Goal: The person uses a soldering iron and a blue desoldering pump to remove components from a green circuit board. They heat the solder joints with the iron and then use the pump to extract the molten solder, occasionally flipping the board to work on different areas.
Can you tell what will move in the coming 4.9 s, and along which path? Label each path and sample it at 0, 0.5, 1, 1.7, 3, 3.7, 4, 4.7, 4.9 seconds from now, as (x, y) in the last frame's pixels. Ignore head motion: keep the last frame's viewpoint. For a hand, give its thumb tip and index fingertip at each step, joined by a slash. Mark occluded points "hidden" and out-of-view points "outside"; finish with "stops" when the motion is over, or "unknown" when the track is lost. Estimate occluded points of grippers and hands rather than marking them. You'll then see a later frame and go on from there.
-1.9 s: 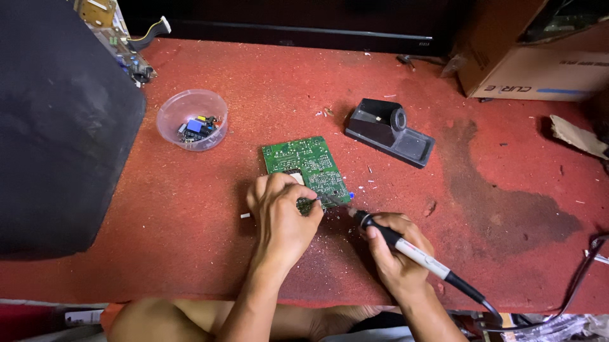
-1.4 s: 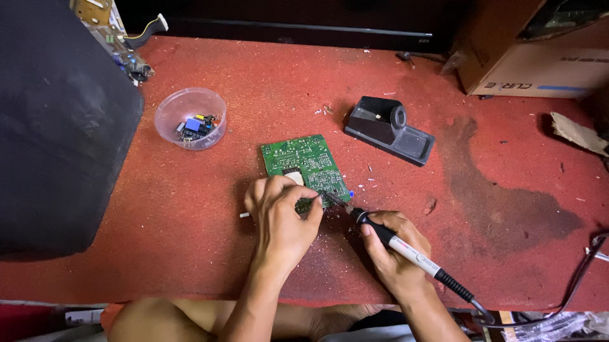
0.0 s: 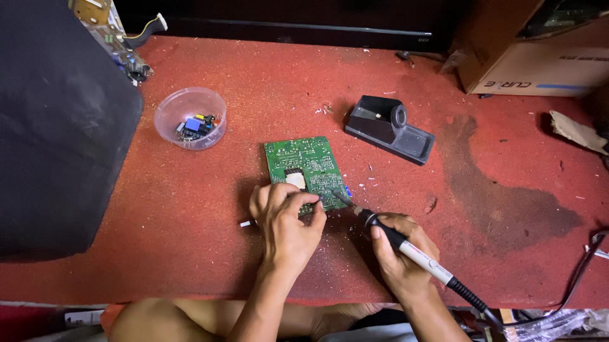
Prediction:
soldering iron: (404, 247) (405, 246) (391, 257) (386, 256) (382, 261) (380, 263) (377, 263) (388, 262) (390, 261)
tiny blue electronic component: hidden hidden (311, 202) (309, 202) (307, 205) (306, 206) (306, 205) (296, 193) (296, 193)
left hand: (317, 202)/(317, 202) (313, 201)/(309, 203) (310, 204)/(309, 202) (309, 204)/(308, 203) (308, 207)/(306, 204) (307, 210)/(305, 207) (307, 210)/(305, 207) (268, 200)/(280, 192) (294, 194)/(288, 198)
right hand: (377, 228)/(382, 223) (377, 228)/(384, 222) (363, 239)/(367, 229) (358, 239)/(360, 231) (352, 243)/(355, 234) (351, 244)/(353, 236) (347, 246)/(351, 236) (361, 242)/(364, 235) (362, 240)/(366, 233)

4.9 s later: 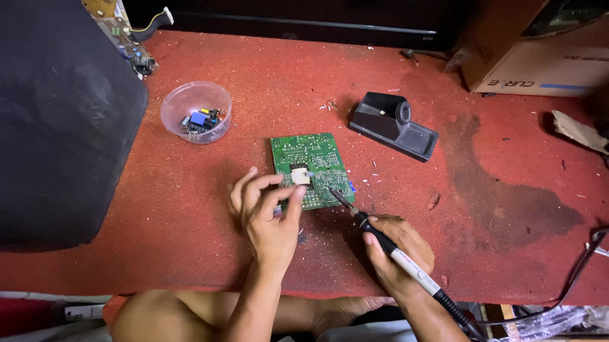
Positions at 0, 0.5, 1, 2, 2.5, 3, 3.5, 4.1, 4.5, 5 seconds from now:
soldering iron: (397, 255) (401, 247) (403, 244) (401, 249) (391, 256) (389, 258) (393, 260) (383, 259) (389, 261) (388, 261)
tiny blue electronic component: (309, 174) hidden hidden (311, 187) (320, 196) stops
left hand: (302, 187)/(296, 191) (301, 144)/(303, 144) (311, 156)/(306, 148) (312, 188)/(304, 187) (312, 197)/(314, 198) (315, 201)/(312, 200) (315, 203)/(311, 203) stops
right hand: (369, 234)/(372, 226) (374, 226)/(379, 216) (377, 223)/(381, 214) (375, 228)/(380, 219) (361, 236)/(365, 229) (360, 237)/(364, 229) (364, 237)/(369, 230) (355, 241)/(357, 231) stops

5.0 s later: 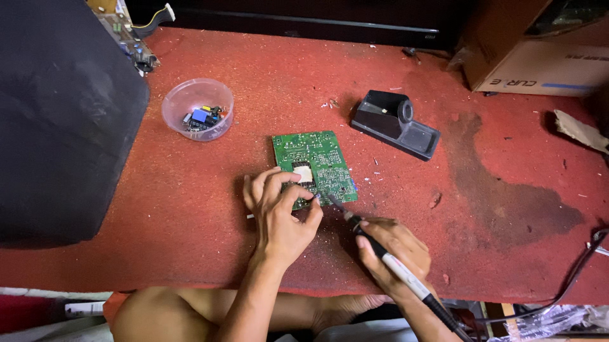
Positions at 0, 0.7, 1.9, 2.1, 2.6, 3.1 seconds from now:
soldering iron: (388, 258) (414, 247) (386, 245) (396, 234) (419, 150) (425, 155)
left hand: (314, 201)/(309, 202) (267, 188)/(274, 183) (308, 194)/(305, 194) (307, 196)/(305, 196) (310, 199)/(269, 160) (318, 207)/(275, 157)
right hand: (359, 238)/(362, 229) (391, 225)/(394, 215) (356, 229)/(358, 217) (366, 219)/(369, 207) (396, 140)/(388, 153) (400, 147)/(398, 158)

